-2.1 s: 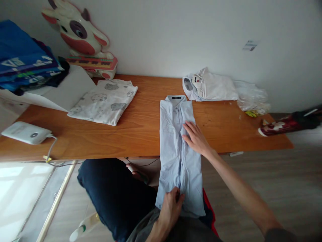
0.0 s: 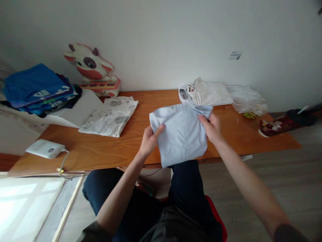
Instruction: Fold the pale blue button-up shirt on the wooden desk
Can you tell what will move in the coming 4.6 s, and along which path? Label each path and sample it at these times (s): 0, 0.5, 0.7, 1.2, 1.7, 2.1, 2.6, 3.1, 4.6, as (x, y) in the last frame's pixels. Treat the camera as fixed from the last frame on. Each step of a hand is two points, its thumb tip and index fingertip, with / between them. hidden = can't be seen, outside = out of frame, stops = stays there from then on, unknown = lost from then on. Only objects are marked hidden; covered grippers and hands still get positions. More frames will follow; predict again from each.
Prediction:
pale blue button-up shirt: (181, 134) (176, 129) (176, 129) (176, 129) (177, 133) (179, 134) (178, 136) (178, 141) (183, 168)
left hand: (163, 126)/(163, 129) (158, 130)/(160, 130) (158, 141)/(158, 142) (165, 139)/(163, 139) (170, 144)/(167, 141) (171, 147)/(170, 142) (176, 156)/(175, 149) (174, 158)/(173, 151) (175, 219)/(185, 209)
right hand: (199, 117)/(196, 116) (188, 119)/(193, 109) (194, 131)/(196, 125) (191, 138)/(192, 127) (193, 144)/(191, 140) (192, 145)/(190, 138) (193, 143)/(192, 138) (191, 156)/(189, 149) (204, 211)/(192, 208)

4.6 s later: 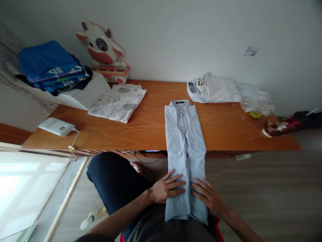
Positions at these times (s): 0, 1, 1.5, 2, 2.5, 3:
pale blue button-up shirt: (186, 158) (191, 147) (195, 145) (191, 142) (188, 140) (189, 140)
left hand: (177, 201)/(186, 193) (185, 179)/(195, 180) (185, 155)/(198, 152) unknown
right hand: (203, 197)/(192, 193) (221, 162)/(212, 163) (236, 165)/(214, 167) (226, 147)/(213, 150) (212, 142)/(204, 135) (201, 148)/(192, 137)

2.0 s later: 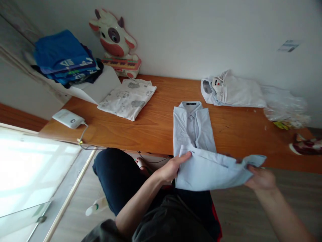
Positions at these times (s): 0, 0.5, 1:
right hand: (246, 166)/(228, 165) (227, 156)/(217, 145) (213, 161)/(203, 146)

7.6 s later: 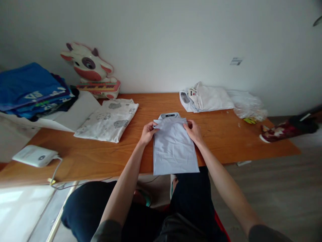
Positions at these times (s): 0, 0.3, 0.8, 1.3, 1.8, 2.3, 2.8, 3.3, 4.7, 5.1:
left hand: (160, 129)/(157, 128) (161, 130)/(158, 129) (156, 126)/(157, 125) (158, 128)/(157, 123) (157, 129)/(157, 122) (157, 129)/(156, 119) (156, 128)/(156, 127) (157, 128)/(157, 122) (164, 170)/(162, 170) (167, 179)/(168, 180)
right hand: (184, 124)/(186, 122) (185, 126)/(187, 121) (189, 126)/(187, 122) (190, 127)/(188, 122) (190, 130)/(187, 120) (187, 130)/(186, 118) (189, 129)/(185, 125) (188, 129)/(183, 125) (199, 162)/(200, 157) (200, 167)/(201, 168)

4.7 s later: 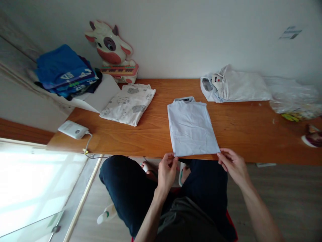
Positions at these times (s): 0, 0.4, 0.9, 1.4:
pale blue button-up shirt: (192, 128) (191, 135) (193, 138) (194, 139)
left hand: (178, 157)/(176, 156) (181, 166)/(181, 167) (179, 165)/(178, 171) (180, 165)/(176, 172)
right hand: (217, 155)/(218, 150) (217, 161)/(217, 162) (217, 164)/(220, 167) (216, 165)/(221, 167)

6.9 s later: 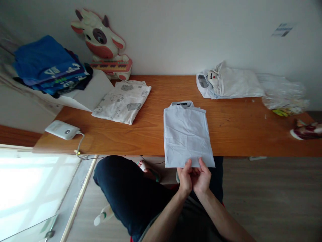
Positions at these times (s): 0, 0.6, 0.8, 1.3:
left hand: (191, 159)/(192, 165) (177, 158)/(178, 171) (177, 160)/(177, 168) (175, 157)/(174, 170)

